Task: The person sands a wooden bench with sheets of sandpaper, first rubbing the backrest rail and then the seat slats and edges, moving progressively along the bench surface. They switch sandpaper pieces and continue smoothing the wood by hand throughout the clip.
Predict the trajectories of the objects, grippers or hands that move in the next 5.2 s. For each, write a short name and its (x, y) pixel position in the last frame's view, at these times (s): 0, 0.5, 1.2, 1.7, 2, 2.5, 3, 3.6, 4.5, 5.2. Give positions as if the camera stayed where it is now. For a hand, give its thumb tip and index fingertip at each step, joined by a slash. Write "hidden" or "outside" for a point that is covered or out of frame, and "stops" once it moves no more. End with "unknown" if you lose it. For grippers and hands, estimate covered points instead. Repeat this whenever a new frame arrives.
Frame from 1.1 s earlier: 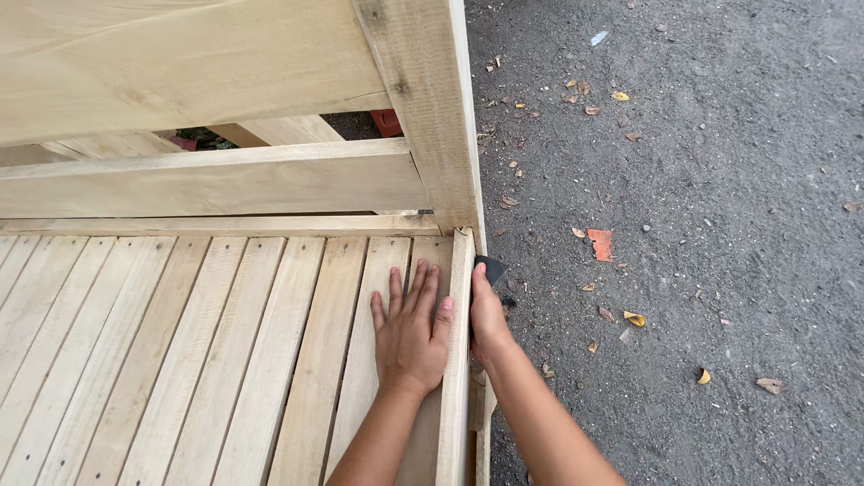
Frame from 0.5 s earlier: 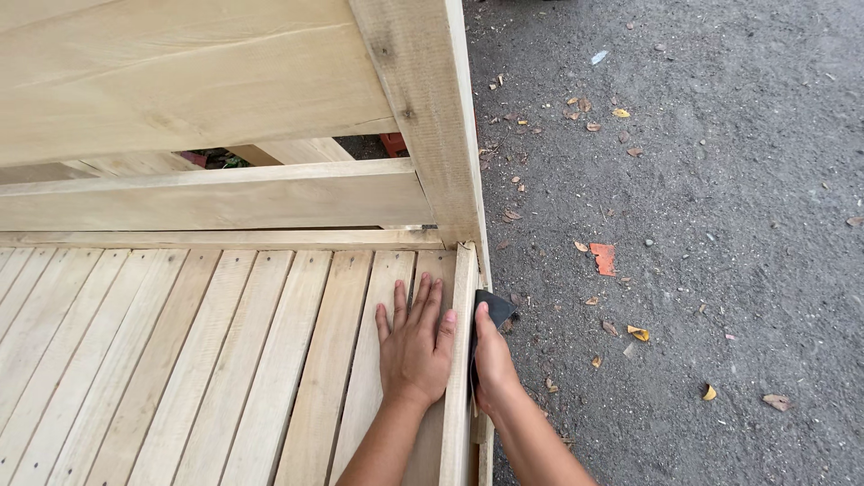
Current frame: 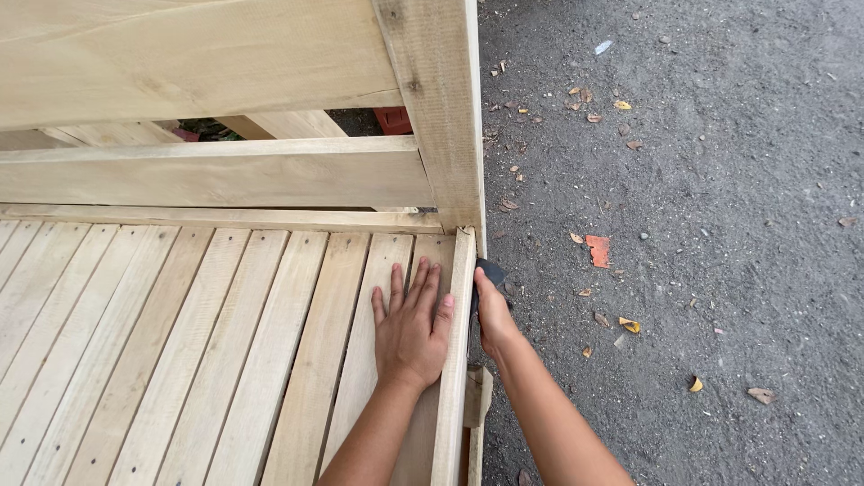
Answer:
black sandpaper sheet with tan backing: (486, 275) (488, 282) (484, 286) (471, 371) (459, 427) (471, 373) (475, 338) (476, 369) (481, 317) (476, 400)
left hand: (451, 297)/(434, 265) (450, 297)/(434, 265) (437, 297)/(425, 265) (420, 408)/(411, 364) (414, 434)/(403, 384) (414, 430)/(401, 381) (425, 414)/(411, 367) (434, 387)/(419, 342) stops
right hand: (478, 264)/(450, 269) (475, 279)/(441, 284) (474, 291)/(434, 293) (458, 365)/(410, 354) (446, 409)/(439, 361) (457, 373)/(408, 368) (462, 336)/(420, 328) (464, 344)/(429, 328) (474, 313)/(434, 317) (466, 375)/(429, 352)

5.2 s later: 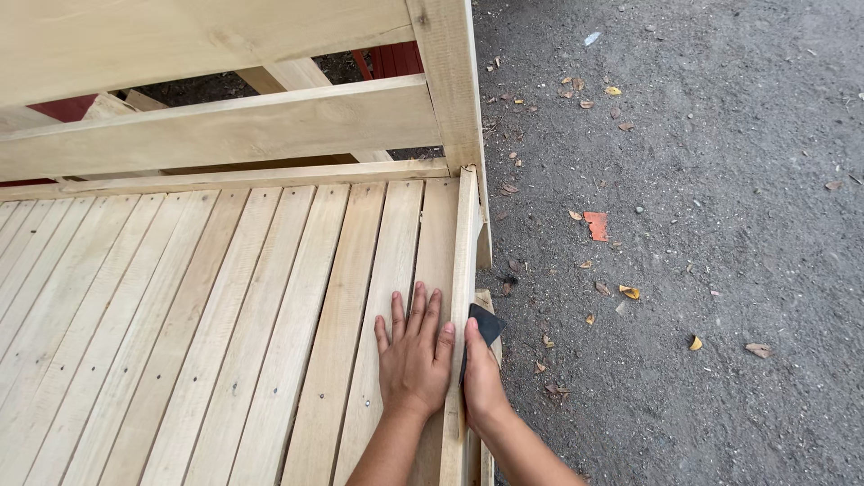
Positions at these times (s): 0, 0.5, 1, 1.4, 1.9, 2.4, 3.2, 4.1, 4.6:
black sandpaper sheet with tan backing: (483, 325) (482, 359) (477, 427) (479, 434) (487, 352) (486, 341) (485, 362) (498, 374) (453, 337)
left hand: (450, 323)/(435, 290) (450, 320)/(434, 288) (439, 359)/(428, 321) (444, 366)/(438, 326) (447, 359)/(439, 322) (448, 362)/(441, 323) (448, 362)/(443, 324) (396, 353)/(379, 314) (388, 347)/(369, 313)
right hand: (474, 300)/(440, 290) (470, 330)/(463, 299) (466, 396)/(464, 352) (472, 402)/(461, 362) (483, 353)/(440, 350) (478, 343)/(435, 343) (478, 361)/(436, 351) (424, 373)/(446, 319) (433, 335)/(457, 277)

